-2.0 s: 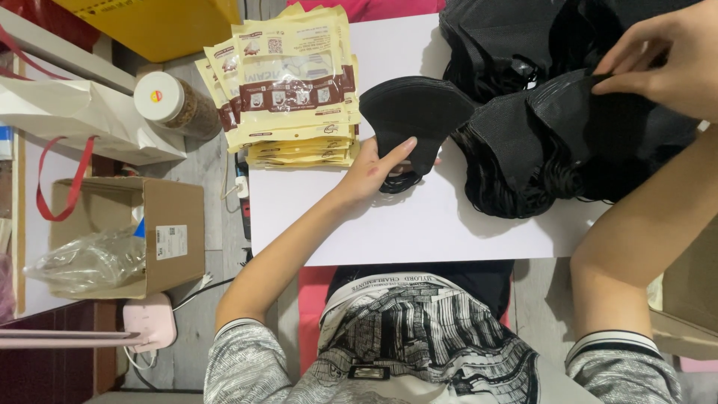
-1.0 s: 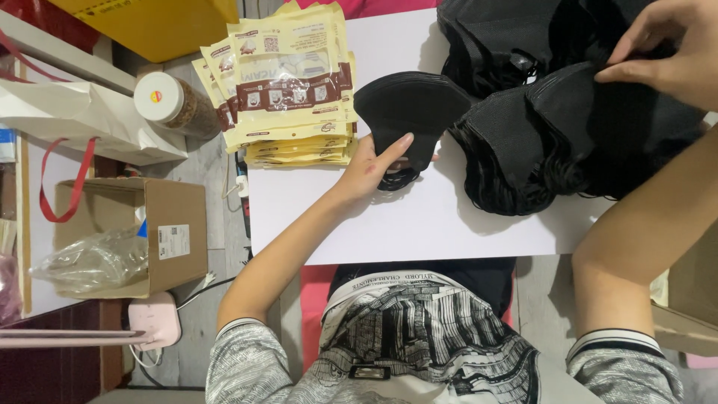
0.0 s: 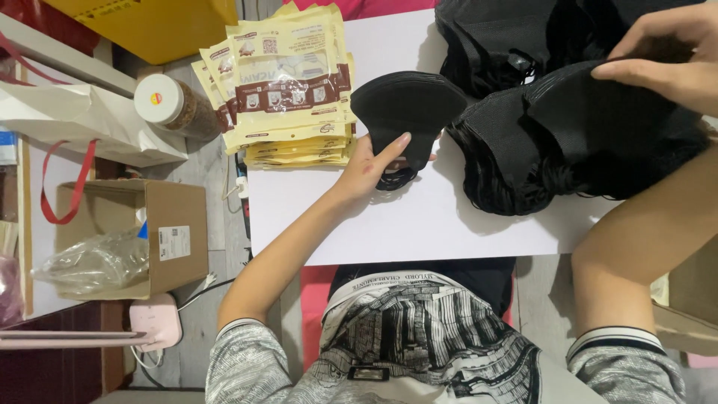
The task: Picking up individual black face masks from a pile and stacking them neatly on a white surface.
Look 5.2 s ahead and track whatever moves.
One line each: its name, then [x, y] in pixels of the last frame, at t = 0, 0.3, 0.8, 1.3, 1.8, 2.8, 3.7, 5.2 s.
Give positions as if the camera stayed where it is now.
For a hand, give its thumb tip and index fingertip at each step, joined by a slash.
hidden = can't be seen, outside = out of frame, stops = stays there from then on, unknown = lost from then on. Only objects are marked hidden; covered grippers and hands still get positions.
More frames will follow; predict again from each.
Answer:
black face mask: [606, 116] [608, 113] [610, 109] [613, 97] [609, 103] [613, 107] [584, 71] [408, 131]
left hand: [410, 136]/[425, 139] [410, 134]/[425, 143] [410, 136]/[425, 139] [409, 134]/[424, 140] [411, 135]/[430, 136] [412, 134]/[428, 140] [410, 134]/[427, 135] [402, 135]/[411, 134]
right hand: [591, 68]/[608, 66] [597, 60]/[610, 62] [609, 48]/[623, 56] [626, 28]/[635, 42] [615, 41]/[627, 52] [639, 48]/[625, 52] [638, 17]/outside [437, 114]/[459, 107]

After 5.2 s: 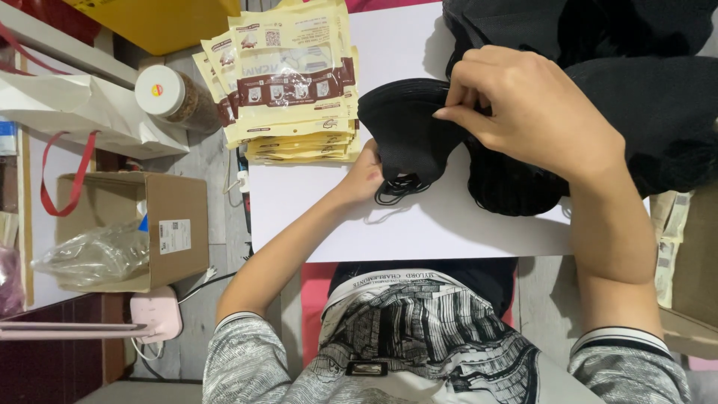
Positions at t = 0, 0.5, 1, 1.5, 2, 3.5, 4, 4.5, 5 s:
stack of black face masks: [411, 117] [410, 117] [411, 118] [415, 126] [411, 149] [411, 157] [418, 147] [422, 136] [424, 133]
left hand: [405, 135]/[415, 134] [362, 157]/[373, 152] [418, 156]/[434, 145] [416, 167]/[436, 152] [335, 130]/[414, 122] [396, 129]/[420, 113] [421, 180]/[442, 167] [423, 161]/[438, 157] [426, 160]/[440, 157]
right hand: [442, 115]/[465, 109] [444, 112]/[463, 106] [444, 110]/[460, 102] [441, 112]/[446, 82] [434, 129]/[440, 111] [431, 148]/[445, 126] [446, 134]/[463, 113] [452, 122]/[468, 99] [453, 121]/[469, 96]

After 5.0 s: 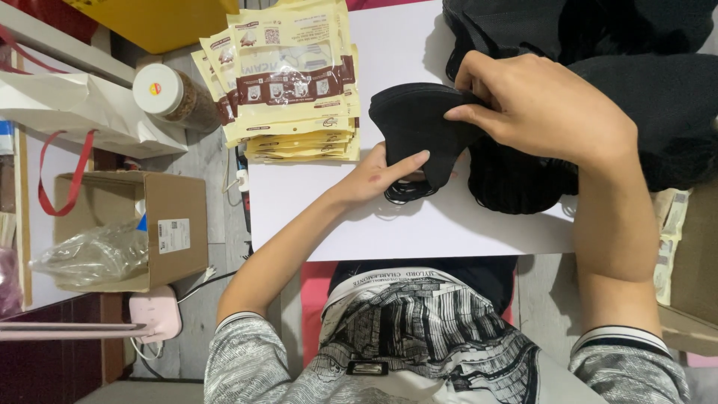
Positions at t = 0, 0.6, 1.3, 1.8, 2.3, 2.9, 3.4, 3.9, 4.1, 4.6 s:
stack of black face masks: [424, 130] [421, 127] [421, 122] [421, 120] [420, 120] [417, 117] stops
left hand: [426, 157]/[440, 154] [424, 154]/[443, 149] [423, 148]/[444, 145] [422, 146]/[444, 141] [422, 145]/[443, 142] [419, 141]/[442, 139] stops
right hand: [453, 117]/[469, 92] [451, 117]/[469, 94] [481, 94]/[499, 68] [499, 86]/[517, 60] [526, 69]/[544, 49] [567, 61]/[589, 32] [582, 63]/[604, 25] [581, 72]/[602, 30] [579, 75]/[597, 34] [577, 81]/[593, 35]

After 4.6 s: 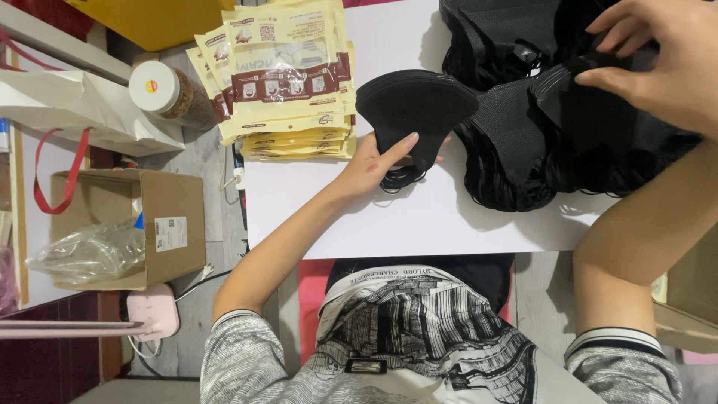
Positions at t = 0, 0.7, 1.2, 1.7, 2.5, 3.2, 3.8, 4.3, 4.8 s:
right hand: [576, 77]/[592, 32] [583, 79]/[597, 45] [586, 81]/[597, 47] [585, 83]/[598, 50] [585, 84]/[595, 45] [578, 85]/[598, 53] [577, 78]/[600, 65] [586, 66]/[610, 53] [587, 59]/[604, 61]

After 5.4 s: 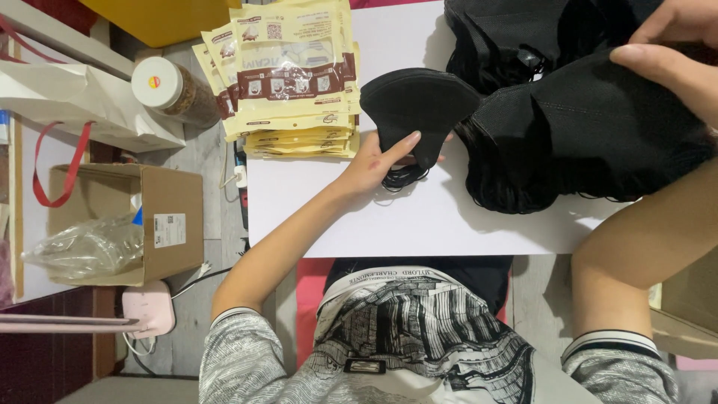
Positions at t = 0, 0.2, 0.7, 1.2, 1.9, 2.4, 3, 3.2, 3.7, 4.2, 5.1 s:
stack of black face masks: [417, 111] [418, 111] [418, 110] [410, 109] [417, 108] [416, 108] [415, 106] [411, 101] [409, 95] [409, 96] [411, 110]
black face mask: [611, 110] [615, 106] [567, 100] [517, 109] [455, 178] [434, 174] [422, 151] [418, 146] [418, 133] [419, 137] [417, 190]
left hand: [418, 134]/[440, 131] [419, 135]/[441, 128] [419, 135]/[440, 128] [419, 134]/[436, 141] [418, 134]/[426, 131] [419, 136]/[430, 139] [387, 169]/[398, 157] [391, 165]/[400, 149] [402, 148]/[401, 137] [405, 148]/[399, 137] [418, 135]/[407, 142]
right hand: [613, 49]/[630, 70] [627, 44]/[632, 63] [587, 28]/[583, 50] [550, 70]/[537, 64] [477, 149]/[460, 141] [468, 167]/[438, 138] [458, 143]/[462, 129] [454, 139]/[465, 124] [451, 115]/[462, 104] [456, 119]/[461, 110] [454, 170]/[466, 159]

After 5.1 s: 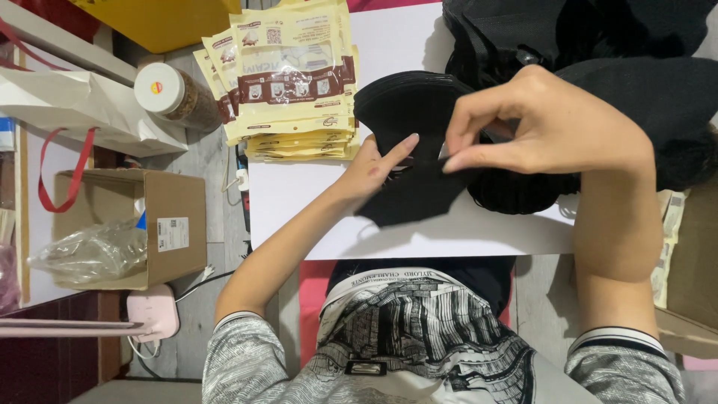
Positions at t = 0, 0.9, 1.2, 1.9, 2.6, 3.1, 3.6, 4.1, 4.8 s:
stack of black face masks: [408, 112] [403, 93] [404, 93] [403, 103] [404, 110] [410, 128] [405, 152] stops
black face mask: [413, 193] [405, 137] [406, 129] [406, 122] [405, 124] [411, 128] hidden hidden hidden
left hand: [415, 137]/[405, 144] [392, 132]/[388, 142] [352, 148]/[355, 153] [345, 159]/[358, 159] [373, 137]/[394, 129] [370, 135]/[398, 121] [389, 156]/[408, 138] [386, 124]/[408, 112] [395, 135]/[408, 115]
right hand: [449, 172]/[461, 161] [434, 111]/[454, 105] [437, 107]/[455, 100] [438, 100]/[458, 89] [436, 94]/[458, 67] [439, 106]/[434, 76] [427, 132]/[425, 108] [425, 137]/[423, 99] [434, 146]/[429, 119]

